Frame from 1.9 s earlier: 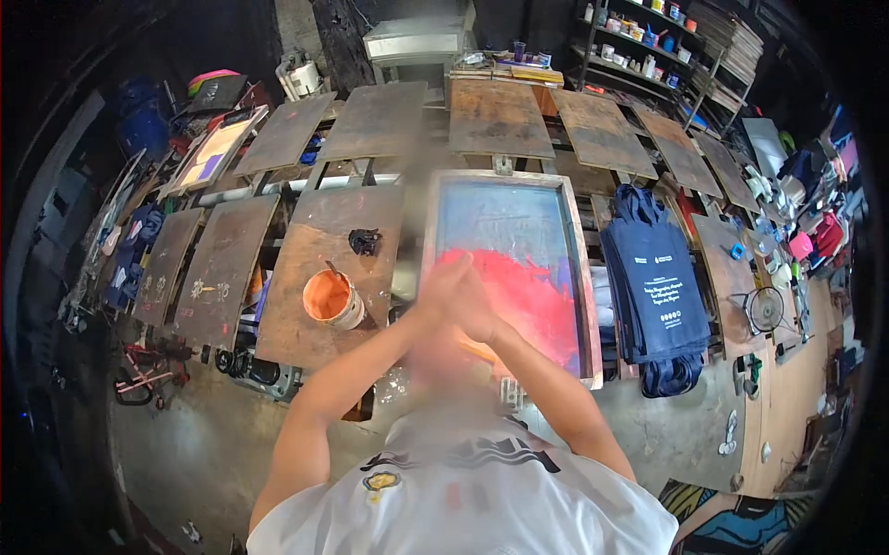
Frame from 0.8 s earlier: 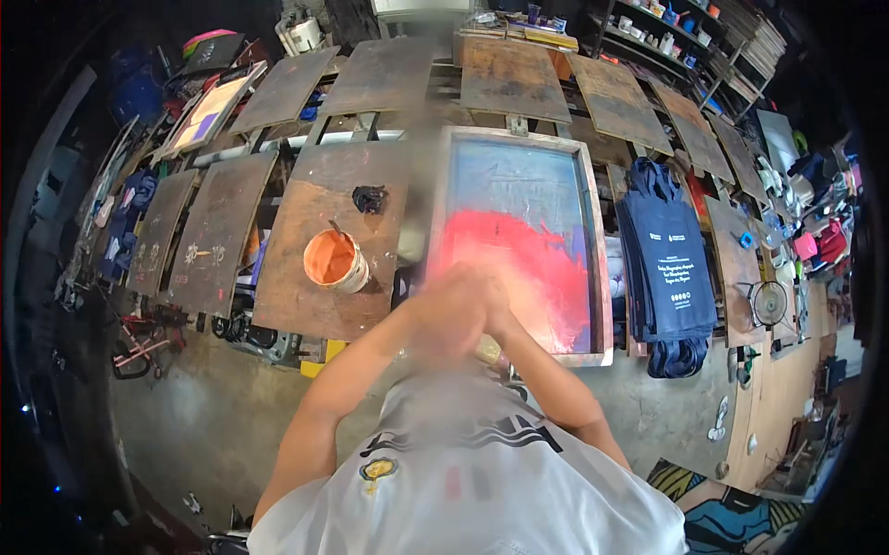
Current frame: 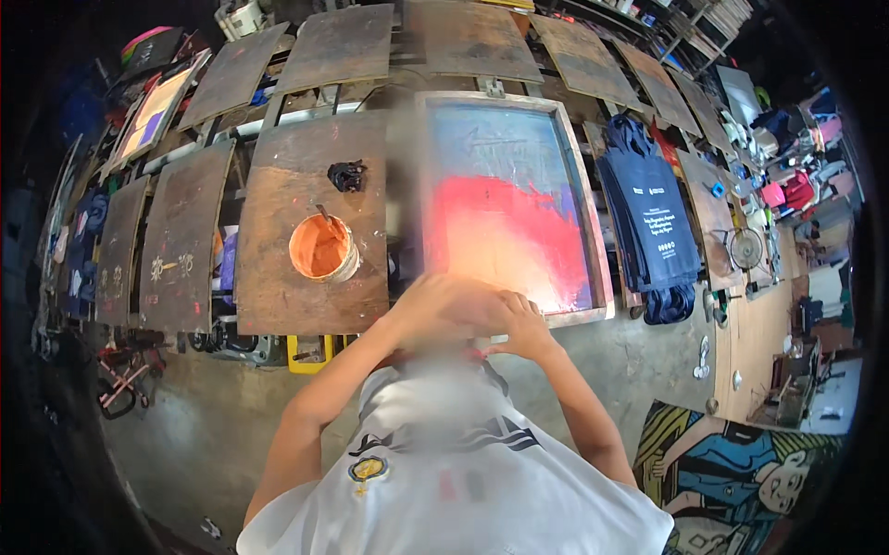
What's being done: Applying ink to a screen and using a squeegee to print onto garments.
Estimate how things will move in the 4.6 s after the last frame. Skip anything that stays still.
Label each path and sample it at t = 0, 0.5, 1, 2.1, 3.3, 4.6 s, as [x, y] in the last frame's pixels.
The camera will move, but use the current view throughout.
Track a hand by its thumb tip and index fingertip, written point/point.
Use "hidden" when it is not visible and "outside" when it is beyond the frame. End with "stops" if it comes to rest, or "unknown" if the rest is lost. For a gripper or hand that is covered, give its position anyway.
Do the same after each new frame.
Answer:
wooden-handled squeegee: [472, 314] [485, 279] [491, 258] [491, 249] [502, 237] [486, 258]
left hand: [460, 329]/[470, 295] [466, 280]/[468, 264] [466, 276]/[465, 247] [463, 268]/[456, 233] [471, 256]/[471, 221] [471, 275]/[462, 244]
right hand: [486, 346]/[495, 300] [508, 289]/[510, 276] [502, 278]/[504, 252] [502, 258]/[500, 232] [509, 251]/[513, 231] [497, 272]/[503, 246]

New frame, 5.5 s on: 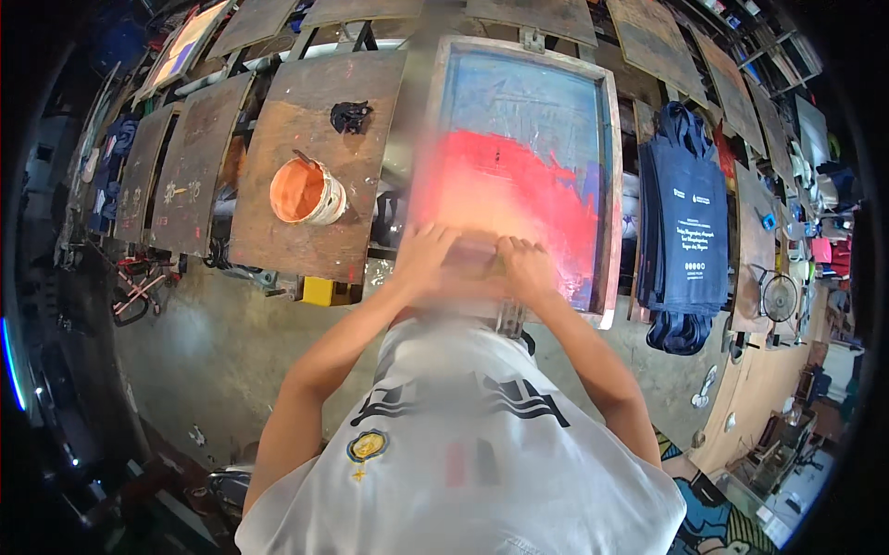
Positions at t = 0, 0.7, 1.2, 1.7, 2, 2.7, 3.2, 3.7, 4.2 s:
wooden-handled squeegee: [474, 251] [476, 242] [527, 234] [543, 225] [497, 198] [536, 219] [504, 192] [456, 202] [515, 189]
left hand: [457, 271]/[456, 233] [464, 261]/[458, 226] [508, 231]/[528, 202] [521, 220]/[552, 201] [482, 205]/[496, 170] [511, 207]/[547, 191] [490, 195]/[507, 163] [458, 224]/[440, 189] [487, 193]/[509, 161]
right hand: [493, 278]/[503, 252] [502, 258]/[506, 238] [526, 257]/[549, 244] [537, 247]/[565, 250] [502, 213]/[535, 205] [519, 238]/[551, 239] [510, 217]/[535, 205] [483, 213]/[489, 182] [515, 216]/[538, 202]

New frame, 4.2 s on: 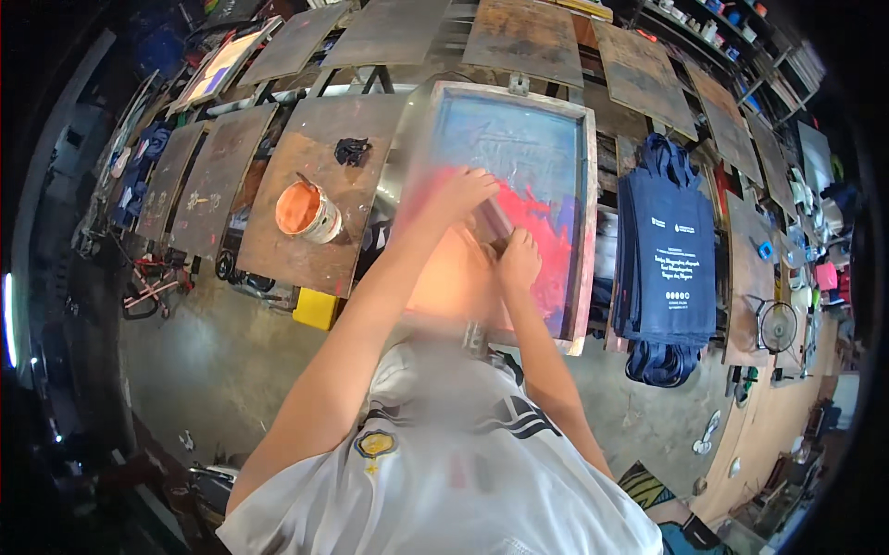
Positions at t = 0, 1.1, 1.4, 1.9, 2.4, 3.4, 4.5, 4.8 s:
wooden-handled squeegee: [492, 222] [443, 219] [427, 241] [481, 214] [485, 232] [461, 237] [454, 277] [454, 260]
left hand: [466, 225]/[486, 195] [437, 231]/[428, 197] [431, 258]/[406, 234] [472, 228]/[461, 196] [468, 243]/[478, 209] [448, 247]/[462, 212] [440, 282]/[434, 260] [437, 261]/[430, 246]
right hand: [492, 247]/[514, 235] [459, 236]/[472, 209] [455, 242]/[447, 215] [496, 235]/[510, 208] [488, 254]/[518, 236] [462, 259]/[494, 251] [476, 285]/[485, 282] [479, 269]/[484, 265]

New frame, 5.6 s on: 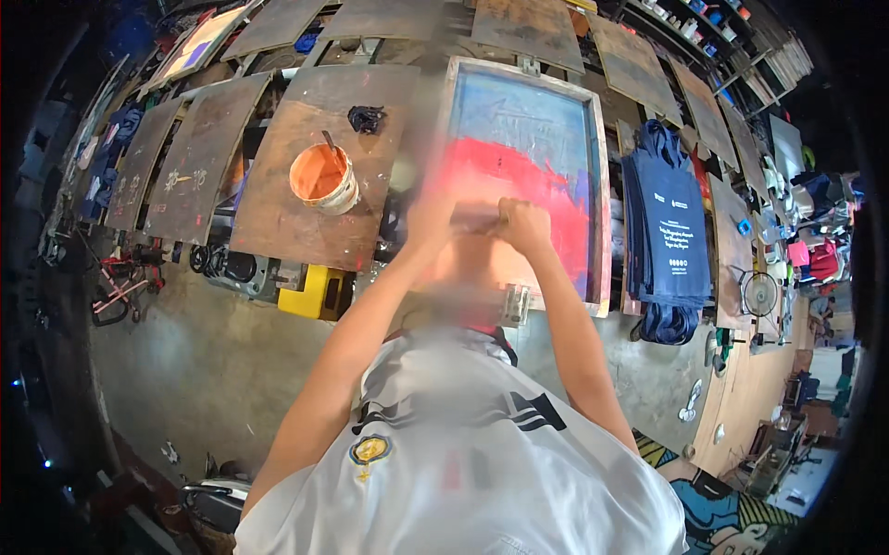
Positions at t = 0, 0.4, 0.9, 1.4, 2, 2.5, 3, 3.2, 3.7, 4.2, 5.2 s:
wooden-handled squeegee: [475, 221] [465, 271] [482, 202] [474, 255] [478, 202] [477, 235] [468, 239] [467, 281] [473, 225] [477, 241] [505, 222]
left hand: [462, 230]/[448, 208] [447, 270]/[441, 252] [472, 207]/[460, 185] [452, 255]/[446, 237] [459, 206]/[453, 189] [460, 240]/[449, 221] [437, 233]/[441, 223] [436, 271]/[439, 260] [451, 221]/[444, 210] [459, 241]/[460, 221] [488, 222]/[506, 195]
right hand: [493, 231]/[506, 220] [494, 266]/[499, 267] [497, 215]/[515, 206] [501, 254]/[504, 252] [502, 210]/[509, 206] [504, 240]/[509, 233] [498, 237]/[500, 236] [492, 274]/[496, 273] [498, 229]/[505, 225] [494, 260]/[506, 249] [515, 247]/[530, 236]

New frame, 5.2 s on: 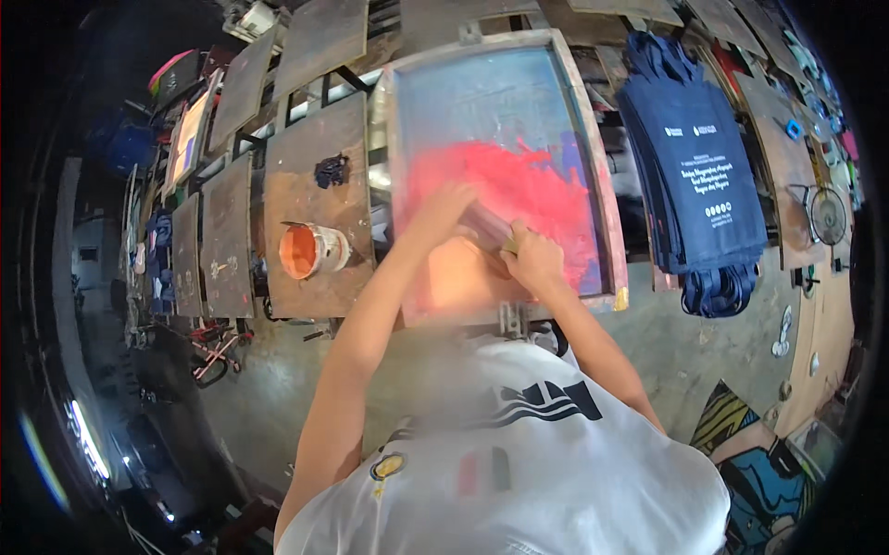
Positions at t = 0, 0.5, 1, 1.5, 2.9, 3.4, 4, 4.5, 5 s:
wooden-handled squeegee: [488, 228] [542, 239] [479, 210] [515, 221] [453, 213] [452, 211] [447, 219] [443, 237] [451, 215]
left hand: [472, 233]/[478, 200] [527, 219]/[555, 205] [473, 224]/[466, 184] [494, 219]/[510, 188] [451, 231]/[427, 206] [444, 222]/[414, 202] [449, 236]/[413, 225] [452, 254]/[418, 253] [450, 235]/[417, 217]
right hand: [506, 251]/[519, 234] [531, 262]/[555, 260] [502, 232]/[514, 210] [516, 244]/[541, 230] [480, 220]/[480, 191] [472, 218]/[467, 185] [469, 217]/[455, 193] [464, 225]/[448, 207] [474, 220]/[465, 191]

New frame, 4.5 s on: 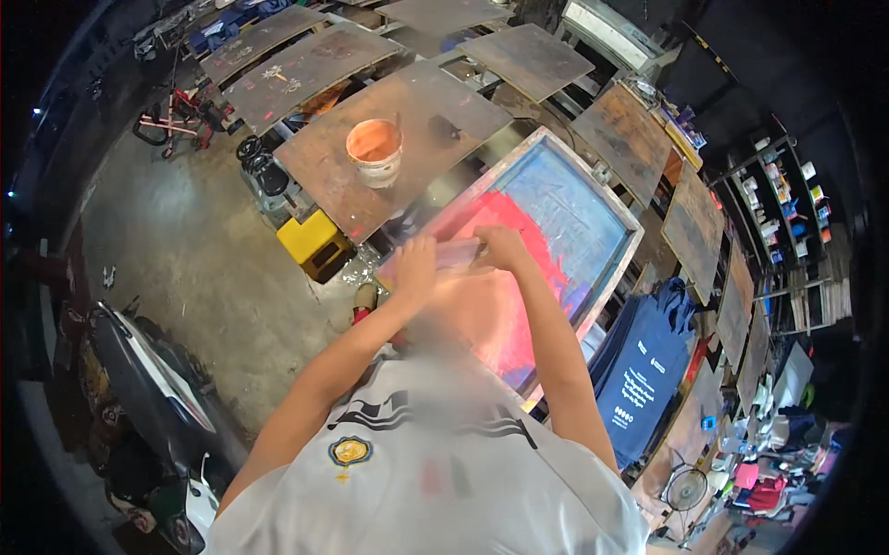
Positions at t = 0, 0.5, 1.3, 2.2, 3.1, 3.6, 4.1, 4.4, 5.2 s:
wooden-handled squeegee: [457, 255] [477, 250] [474, 254] [460, 260] [528, 302] [501, 296] [496, 293] [503, 289] [482, 256]
left hand: [449, 271]/[432, 244] [462, 259]/[459, 225] [462, 262]/[458, 226] [454, 272]/[445, 237] [512, 296]/[539, 277] [487, 285]/[520, 280] [484, 282]/[519, 279] [490, 278]/[524, 274] [473, 262]/[487, 227]
right hand: [476, 264]/[482, 243] [485, 268]/[500, 247] [483, 273]/[498, 250] [477, 274]/[485, 250] [515, 318]/[540, 326] [484, 306]/[505, 326] [478, 300]/[498, 322] [485, 298]/[505, 319] [479, 270]/[508, 274]

